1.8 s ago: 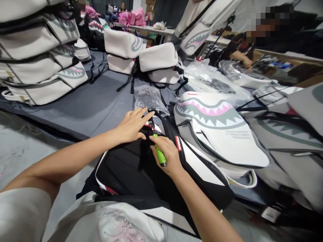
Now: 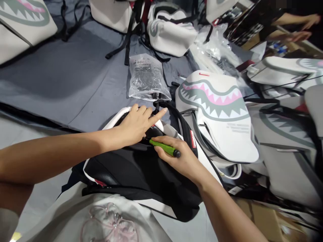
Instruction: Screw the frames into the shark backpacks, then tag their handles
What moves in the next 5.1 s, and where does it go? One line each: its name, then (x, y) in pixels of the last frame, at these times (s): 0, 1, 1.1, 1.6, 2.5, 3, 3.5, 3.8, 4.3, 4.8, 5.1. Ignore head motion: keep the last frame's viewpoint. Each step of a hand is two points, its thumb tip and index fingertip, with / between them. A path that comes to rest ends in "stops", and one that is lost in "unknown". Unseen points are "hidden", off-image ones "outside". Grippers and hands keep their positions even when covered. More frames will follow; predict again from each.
white shark backpack with black back: (149, 165) (150, 159) (151, 159) (150, 156) (149, 155) (147, 155) (146, 154) (149, 156) (152, 158) (159, 166) (163, 171)
green electric screwdriver: (165, 148) (157, 147) (158, 149) (159, 148) (158, 149) (156, 148) (155, 148) (158, 149) (158, 149) (150, 146) (152, 149)
left hand: (145, 131)/(165, 108) (146, 130)/(164, 109) (146, 130)/(164, 109) (148, 129)/(164, 109) (147, 129)/(164, 109) (149, 132)/(164, 109) (148, 132)/(164, 109) (146, 129)/(164, 109) (139, 133)/(160, 107) (125, 129)/(151, 108) (121, 130)/(148, 103)
right hand: (155, 146)/(150, 141) (150, 146)/(147, 140) (151, 148)/(147, 141) (152, 146)/(147, 140) (151, 145)/(148, 141) (150, 145)/(146, 140) (150, 146)/(146, 141) (151, 146)/(147, 141) (151, 145)/(147, 141) (144, 144)/(141, 138) (147, 147)/(143, 141)

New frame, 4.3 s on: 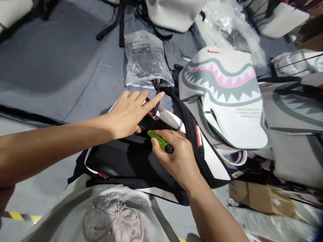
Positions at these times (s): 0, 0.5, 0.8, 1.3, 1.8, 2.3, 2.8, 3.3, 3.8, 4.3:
white shark backpack with black back: (154, 151) (162, 159) (166, 164) (164, 160) (158, 160) (155, 158) (153, 156) stops
green electric screwdriver: (160, 141) (151, 139) (153, 142) (139, 137) (141, 137) (145, 135) (142, 136) stops
left hand: (139, 125)/(161, 94) (123, 122)/(151, 96) (118, 123)/(146, 90) (117, 119)/(142, 91) (117, 119)/(143, 91) (114, 117)/(141, 92) stops
right hand: (152, 137)/(148, 133) (145, 137)/(141, 131) (148, 140)/(143, 134) (134, 136)/(131, 130) (132, 134)/(129, 129) (136, 135)/(136, 132) (136, 135)/(133, 130) stops

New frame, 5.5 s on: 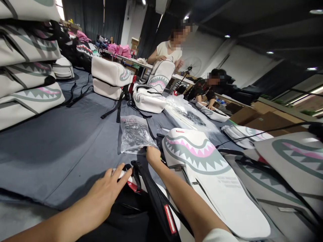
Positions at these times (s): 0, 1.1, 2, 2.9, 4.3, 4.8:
white shark backpack with black back: (134, 215) outside outside outside (152, 91) (152, 91)
left hand: (111, 199)/(130, 170) (106, 214)/(105, 178) (103, 230)/(100, 189) (104, 228)/(105, 207) (158, 119)/(161, 113) (222, 222)/(207, 195)

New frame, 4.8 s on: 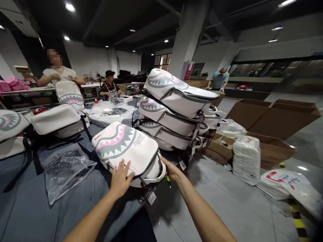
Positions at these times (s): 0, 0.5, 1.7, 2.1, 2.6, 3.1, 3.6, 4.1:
green electric screwdriver: (168, 179) outside outside (131, 225) (132, 216) (113, 192) (116, 204) (113, 204)
white shark backpack with black back: (129, 153) (111, 221) outside outside outside outside outside outside
left hand: (135, 170)/(131, 161) (58, 231)/(77, 225) (67, 230)/(76, 214) (85, 221)/(77, 222) (80, 213)/(73, 208) (97, 218)/(95, 204) (99, 219)/(97, 208) (100, 218)/(97, 208)
right hand: (157, 154)/(158, 158) outside outside (101, 239)/(104, 207) (115, 197)/(112, 201) (104, 197)/(109, 189) (105, 206)/(107, 207) (103, 205)/(105, 207)

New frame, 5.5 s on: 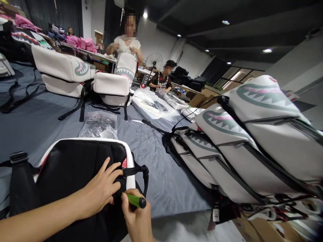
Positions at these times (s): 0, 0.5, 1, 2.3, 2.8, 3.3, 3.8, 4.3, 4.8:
green electric screwdriver: (134, 200) (134, 200) (135, 200) hidden outside (148, 210) (136, 230) (123, 229) (127, 201)
white shark backpack with black back: (81, 192) (94, 182) (86, 206) (82, 179) outside outside outside outside outside
left hand: (115, 199)/(116, 191) (118, 200)/(121, 185) (117, 202)/(118, 186) (113, 197)/(111, 185) (103, 239)/(95, 232) (114, 208)/(114, 205) (105, 186)/(115, 170) (107, 181)/(119, 154) (107, 183)/(121, 155)

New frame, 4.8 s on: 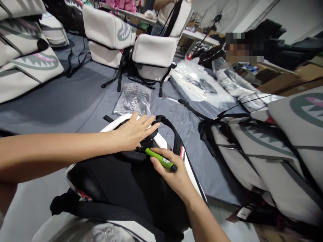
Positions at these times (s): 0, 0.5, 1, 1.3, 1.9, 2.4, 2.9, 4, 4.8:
green electric screwdriver: (161, 159) (155, 155) (155, 154) (156, 155) (157, 155) (153, 156) (150, 154) (217, 81) hidden
white shark backpack with black back: (132, 182) (127, 176) (126, 170) (126, 169) (125, 167) (123, 168) (121, 170) (140, 136) (144, 135)
large white plastic bag: hidden hidden hidden hidden hidden hidden (209, 52) (198, 62) (295, 147)
left hand: (141, 144)/(159, 124) (141, 141)/(156, 123) (144, 135)/(156, 122) (144, 135)/(156, 122) (144, 135)/(156, 122) (143, 135)/(156, 123) (143, 136)/(155, 123) (144, 143)/(155, 122) (246, 197)/(222, 189)
right hand: (152, 156)/(149, 150) (148, 154)/(143, 149) (147, 156)/(142, 148) (148, 154)/(143, 147) (148, 154)/(144, 149) (145, 151)/(143, 148) (145, 150)/(142, 148) (217, 74)/(210, 79) (256, 163)/(255, 157)

